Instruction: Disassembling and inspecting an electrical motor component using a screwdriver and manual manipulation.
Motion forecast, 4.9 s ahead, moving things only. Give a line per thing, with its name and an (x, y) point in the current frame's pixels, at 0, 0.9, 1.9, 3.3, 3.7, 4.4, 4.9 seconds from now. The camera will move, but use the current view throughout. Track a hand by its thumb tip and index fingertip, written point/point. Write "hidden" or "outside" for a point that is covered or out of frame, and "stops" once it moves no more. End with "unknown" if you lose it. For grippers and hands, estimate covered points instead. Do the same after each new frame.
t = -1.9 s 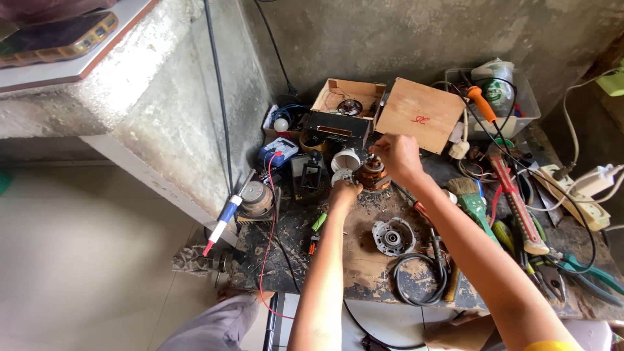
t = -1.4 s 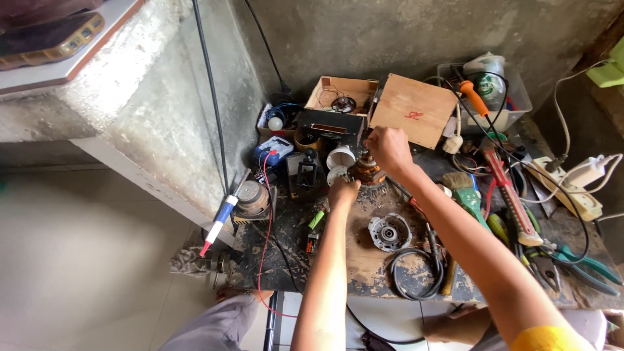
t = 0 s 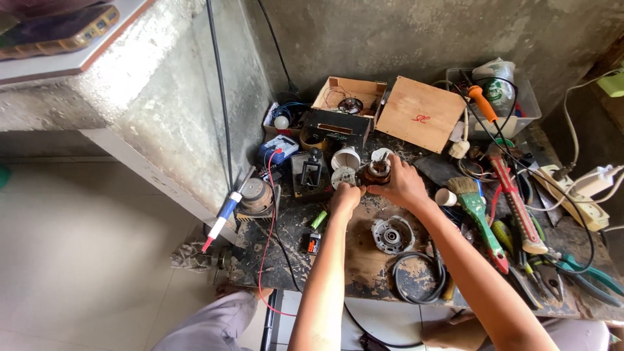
copper-wound motor assembly: (377, 172) (382, 173) (376, 177) (382, 174) (389, 175) (397, 166) (390, 165)
left hand: (365, 188)/(357, 193) (359, 194)/(359, 198) (358, 190)/(358, 198) (363, 196)/(356, 196) (370, 196)/(365, 202) (369, 198)/(368, 206) (370, 200)/(368, 207)
right hand: (367, 190)/(389, 159) (368, 185)/(386, 157) (365, 198)/(377, 158) (373, 189)/(393, 163) (377, 188)/(402, 163) (381, 180)/(405, 165) (377, 180)/(399, 163)

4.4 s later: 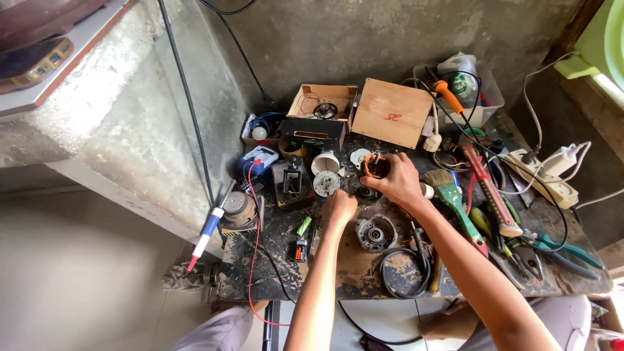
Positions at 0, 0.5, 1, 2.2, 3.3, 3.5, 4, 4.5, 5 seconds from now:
copper-wound motor assembly: (376, 167) (370, 166) (371, 179) stops
right hand: (362, 183)/(384, 165) (358, 183)/(379, 163) (362, 200)/(381, 181) (361, 193)/(382, 159) (363, 196)/(382, 167) (365, 190)/(386, 161) (362, 194)/(382, 168) (364, 191)/(386, 164) (360, 191)/(384, 163)

